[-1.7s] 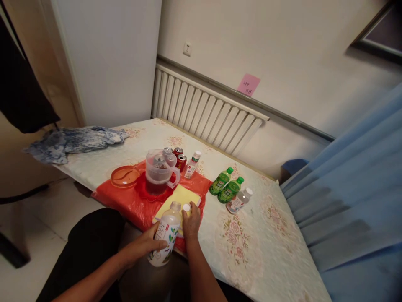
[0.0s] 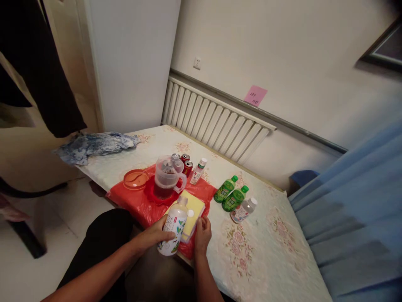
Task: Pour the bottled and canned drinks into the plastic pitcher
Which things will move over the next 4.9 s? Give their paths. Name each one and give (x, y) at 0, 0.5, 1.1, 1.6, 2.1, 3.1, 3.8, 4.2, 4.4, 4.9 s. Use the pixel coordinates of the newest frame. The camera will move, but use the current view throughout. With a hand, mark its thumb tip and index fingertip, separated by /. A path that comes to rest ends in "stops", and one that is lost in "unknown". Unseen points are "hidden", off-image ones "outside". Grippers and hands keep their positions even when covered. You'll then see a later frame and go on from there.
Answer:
left hand: (176, 235)/(180, 219) (176, 236)/(177, 218) (172, 235)/(180, 219) (170, 237)/(175, 220) (168, 241)/(177, 219) (174, 240)/(180, 220) (175, 242)/(180, 219) (175, 242)/(179, 221) stops
right hand: (200, 219)/(202, 216) (178, 225)/(186, 211) (178, 228)/(186, 212) (170, 230)/(180, 210) (173, 226)/(183, 211) (176, 232)/(189, 212) (176, 235)/(189, 213) (175, 236)/(187, 214) (174, 237)/(186, 213) (171, 240)/(185, 213)

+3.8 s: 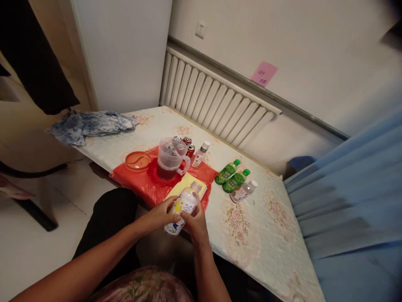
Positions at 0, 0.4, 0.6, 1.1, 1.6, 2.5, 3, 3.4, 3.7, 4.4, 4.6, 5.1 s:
clear bottle with white and yellow label: (183, 210) (184, 209) (183, 208) (182, 210) (178, 208) (147, 197) (138, 184) (153, 170) (169, 161) (171, 163) stops
clear plastic pitcher: (170, 159) (170, 159) (170, 159) (170, 159) (170, 159) (170, 156) (180, 154) (196, 165) (201, 170) (195, 164) (193, 163) (192, 162)
left hand: (181, 217)/(185, 198) (181, 218)/(184, 200) (181, 219)/(184, 199) (182, 220)/(185, 200) (176, 219)/(180, 198) (148, 204)/(149, 189) (141, 190)/(139, 179) (156, 178)/(151, 165) (169, 169)/(167, 158) (170, 169)/(173, 159) stops
right hand: (182, 212)/(193, 192) (181, 212)/(191, 193) (181, 213)/(190, 193) (178, 216)/(189, 193) (175, 213)/(185, 190) (183, 156)/(184, 165) (198, 148)/(200, 159) (217, 154)/(220, 167) (223, 159)/(227, 173) (212, 151)/(218, 162) (209, 147)/(216, 158) (204, 145)/(213, 154)

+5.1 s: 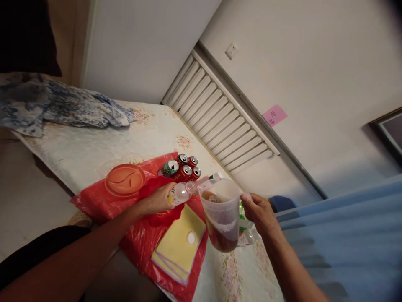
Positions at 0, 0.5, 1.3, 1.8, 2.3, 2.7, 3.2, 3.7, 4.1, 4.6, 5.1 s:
clear bottle with white and yellow label: (177, 196) (177, 197) (177, 197) (176, 197) (176, 197) (176, 197) (176, 197) (176, 195) (172, 180) (154, 166) (155, 167)
clear plastic pitcher: (221, 215) (219, 212) (219, 212) (219, 212) (219, 211) (219, 211) (218, 211) (211, 214) (202, 198) (176, 185) (179, 187)
left hand: (178, 204)/(180, 190) (178, 205)/(179, 191) (179, 204)/(179, 191) (178, 205)/(179, 191) (178, 205)/(179, 191) (177, 204)/(179, 191) (176, 205)/(180, 191) (175, 204)/(179, 189) (172, 190)/(172, 173) (162, 177)/(152, 161) (161, 179)/(151, 162)
right hand: (241, 194)/(248, 208) (235, 191)/(243, 204) (234, 190)/(242, 203) (235, 189)/(242, 202) (234, 189)/(242, 202) (234, 189)/(243, 202) (234, 190)/(241, 202) (238, 200)/(242, 215) (239, 193)/(239, 207) (210, 190)/(209, 203) (210, 204)/(204, 201)

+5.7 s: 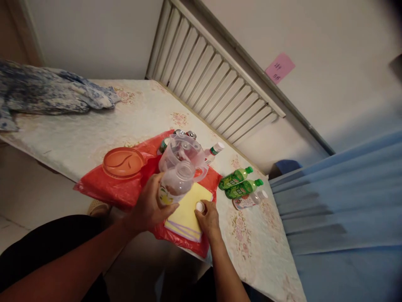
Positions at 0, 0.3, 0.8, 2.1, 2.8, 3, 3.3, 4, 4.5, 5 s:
clear bottle with white and yellow label: (173, 186) (200, 200) (207, 199) (206, 201) (206, 196) (208, 197) (210, 201) (259, 228) (262, 220) (258, 211)
white bottle cap: (200, 206) (210, 203) (236, 194) (230, 191) (222, 185) (224, 185) (228, 192) (289, 227) (289, 219) (280, 210)
left hand: (175, 200)/(168, 175) (195, 212)/(198, 189) (201, 210)/(206, 190) (199, 210)/(206, 191) (200, 208)/(205, 186) (201, 209)/(207, 188) (201, 213)/(211, 192) (189, 225)/(190, 215) (164, 218)/(160, 206) (165, 217)/(160, 203)
right hand: (198, 210)/(200, 202) (207, 208)/(208, 202) (234, 202)/(229, 187) (221, 196)/(219, 188) (226, 197)/(228, 182) (213, 210)/(216, 189) (207, 212)/(212, 196) (259, 230)/(263, 223) (264, 220)/(266, 218) (260, 212)/(263, 209)

